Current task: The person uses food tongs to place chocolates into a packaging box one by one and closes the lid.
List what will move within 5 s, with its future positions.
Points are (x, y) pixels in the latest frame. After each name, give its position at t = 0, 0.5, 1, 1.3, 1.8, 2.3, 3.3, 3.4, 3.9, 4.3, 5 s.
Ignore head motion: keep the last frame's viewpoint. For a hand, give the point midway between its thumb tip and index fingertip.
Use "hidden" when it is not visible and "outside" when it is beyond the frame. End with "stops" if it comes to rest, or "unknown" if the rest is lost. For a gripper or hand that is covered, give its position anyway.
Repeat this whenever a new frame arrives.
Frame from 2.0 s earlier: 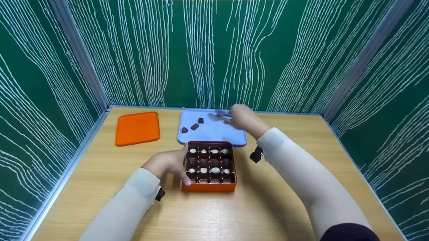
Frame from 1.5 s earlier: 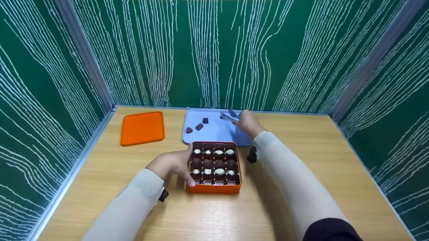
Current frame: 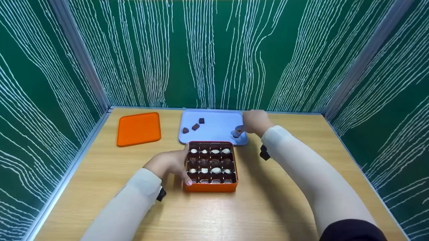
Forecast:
metal food tongs: (240, 131) (240, 131) (241, 132) (239, 132) (235, 168) (230, 173) (225, 138) (223, 133) (216, 119) (207, 120) (236, 131)
small brown chocolate: (235, 135) (235, 135) (237, 136) (234, 137) (229, 175) (229, 181) stops
square dark chocolate: (202, 120) (202, 120) (202, 120) (202, 120) (202, 120) (202, 120) (202, 120) (202, 120) (202, 120) (201, 121) (233, 134)
right hand: (254, 127) (252, 130) (254, 129) (254, 132) (248, 166) (245, 171) (239, 147) (238, 138) (226, 122) (216, 123) (249, 128)

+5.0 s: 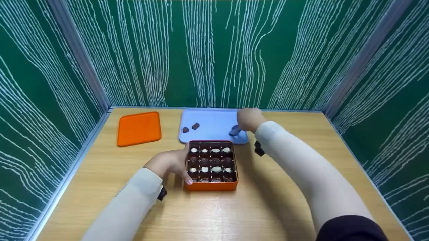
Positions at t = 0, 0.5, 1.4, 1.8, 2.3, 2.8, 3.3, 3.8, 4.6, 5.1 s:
metal food tongs: (237, 129) (242, 131) (232, 141) (225, 170) (218, 173) (219, 173) (216, 135) (206, 124) (224, 130) (235, 129)
square dark chocolate: (233, 133) (239, 136) (226, 148) (219, 176) (218, 179) stops
oblong brown chocolate: (196, 126) (196, 126) (196, 126) (196, 126) (196, 126) (196, 126) (196, 126) (196, 126) (218, 134) (229, 134)
right hand: (249, 126) (255, 129) (247, 142) (242, 165) (234, 171) (235, 172) (230, 139) (218, 127) (238, 130) (249, 127)

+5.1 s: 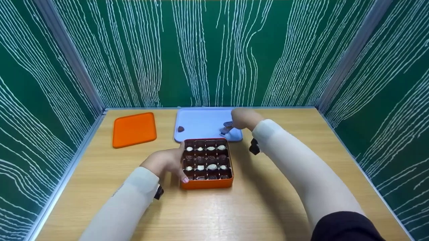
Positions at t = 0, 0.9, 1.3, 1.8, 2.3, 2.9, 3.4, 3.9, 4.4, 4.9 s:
metal food tongs: (229, 127) (225, 128) (229, 129) (226, 127) (210, 158) (200, 169) (200, 171) (201, 132) (189, 126) (192, 128)
oblong brown chocolate: (223, 131) (222, 132) (225, 133) (221, 130) (202, 163) (200, 175) stops
right hand: (242, 124) (240, 126) (242, 128) (241, 126) (224, 158) (216, 166) (215, 168) (216, 134) (201, 128) (204, 129)

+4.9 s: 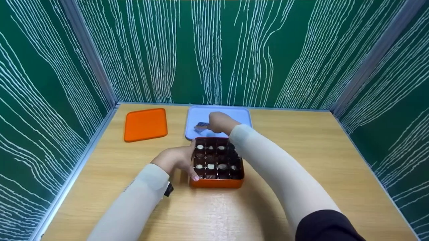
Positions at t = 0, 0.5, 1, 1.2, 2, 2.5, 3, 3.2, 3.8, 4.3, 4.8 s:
metal food tongs: (204, 126) (237, 130) (238, 131) (233, 133) (206, 173) (201, 176) (198, 179) (201, 177) (250, 138) (286, 130) (290, 132)
rounded triangular brown chocolate: (198, 127) (230, 133) (231, 133) (224, 133) (199, 170) (198, 174) stops
left hand: (206, 156) (206, 156) (206, 156) (206, 156) (203, 157) (206, 158) (207, 173) (208, 166) (205, 157) stops
right hand: (216, 128) (243, 131) (246, 128) (242, 129) (215, 165) (212, 166) (208, 171) (209, 170) (256, 135) (291, 132) (298, 137)

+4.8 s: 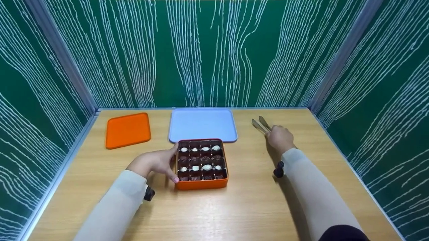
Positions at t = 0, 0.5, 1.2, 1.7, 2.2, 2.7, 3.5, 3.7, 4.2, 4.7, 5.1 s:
orange square box lid: (128, 131) (128, 131) (129, 130) (129, 129) (129, 131) (127, 128) (162, 108) (180, 113) (200, 132) (203, 154) (201, 158)
left hand: (188, 159) (167, 143) (147, 145) (141, 153) (139, 153) (137, 138) (157, 111) (170, 111) (185, 124) (190, 148) (190, 153)
right hand: (278, 133) (263, 126) (227, 141) (226, 141) (225, 141) (225, 141) (226, 128) (226, 119) (231, 125) (231, 145) (228, 149)

